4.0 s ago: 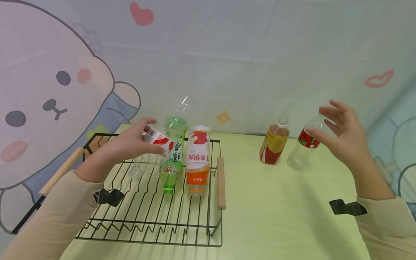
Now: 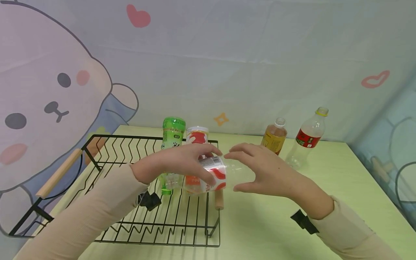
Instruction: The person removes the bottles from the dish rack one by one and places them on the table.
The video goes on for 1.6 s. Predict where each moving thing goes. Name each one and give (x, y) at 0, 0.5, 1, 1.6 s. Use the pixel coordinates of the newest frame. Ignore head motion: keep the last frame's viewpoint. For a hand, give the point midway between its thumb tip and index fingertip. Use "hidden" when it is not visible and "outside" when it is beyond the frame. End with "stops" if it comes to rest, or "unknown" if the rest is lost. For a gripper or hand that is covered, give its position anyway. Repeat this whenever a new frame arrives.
clear bottle with red and white label: (218, 172) (219, 171) (226, 167) (246, 159)
left hand: (217, 167) (219, 167) (215, 161) (200, 156)
right hand: (227, 171) (229, 170) (237, 165) (253, 162)

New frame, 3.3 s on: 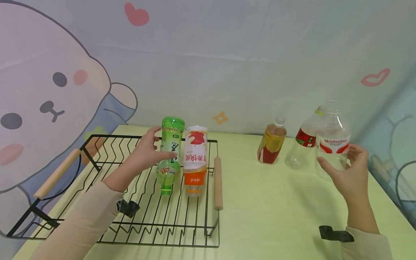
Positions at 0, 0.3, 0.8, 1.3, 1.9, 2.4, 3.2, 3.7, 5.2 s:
clear bottle with red and white label: hidden (342, 149) (346, 156) (347, 159) (347, 162) (345, 163) (343, 162) (342, 162) (339, 161)
green tea bottle: (170, 152) (170, 152) (170, 152) (170, 152) (170, 152) (170, 153) (170, 153) (170, 152) (176, 140)

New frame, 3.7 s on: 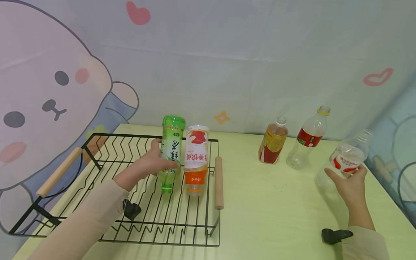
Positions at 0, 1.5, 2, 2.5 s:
green tea bottle: (171, 151) (176, 140) (187, 143) (198, 147)
left hand: (171, 150) (174, 140) (184, 144) (193, 148)
right hand: (331, 162) (360, 142) (342, 133) (314, 131)

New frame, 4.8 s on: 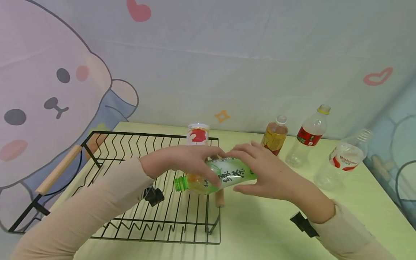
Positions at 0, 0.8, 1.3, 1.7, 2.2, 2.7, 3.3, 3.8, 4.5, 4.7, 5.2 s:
green tea bottle: (223, 174) (224, 174) (233, 168) (243, 158) (280, 144) (308, 145) (310, 149) (305, 157) stops
orange and white drink bottle: (198, 138) (198, 138) (198, 138) (198, 138) (198, 138) (198, 138) (198, 138) (195, 158) stops
left hand: (223, 169) (224, 170) (224, 160) (216, 153) (203, 145) (193, 141) (191, 144) (193, 148) (193, 151) stops
right hand: (227, 170) (229, 171) (237, 166) (251, 159) (279, 149) (300, 145) (298, 149) (297, 155) stops

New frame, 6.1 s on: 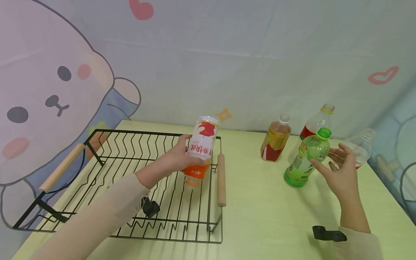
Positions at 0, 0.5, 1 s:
orange and white drink bottle: (200, 151) (202, 144) (209, 146)
left hand: (197, 147) (198, 142) (206, 146)
right hand: (318, 149) (331, 139) (308, 133)

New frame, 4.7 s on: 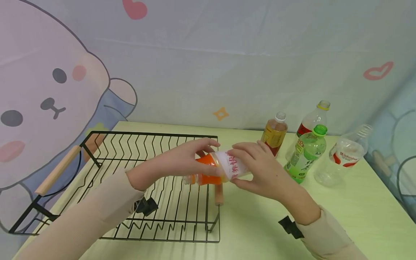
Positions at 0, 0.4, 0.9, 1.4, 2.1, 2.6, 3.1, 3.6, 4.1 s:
orange and white drink bottle: (225, 167) (241, 155) (259, 142) (264, 142) (265, 149) (265, 150) stops
left hand: (218, 157) (203, 155) (193, 186) (194, 217) (196, 228) stops
right hand: (228, 165) (244, 157) (256, 147) (260, 144) (260, 147) (260, 150) (260, 151) (259, 152) (264, 146)

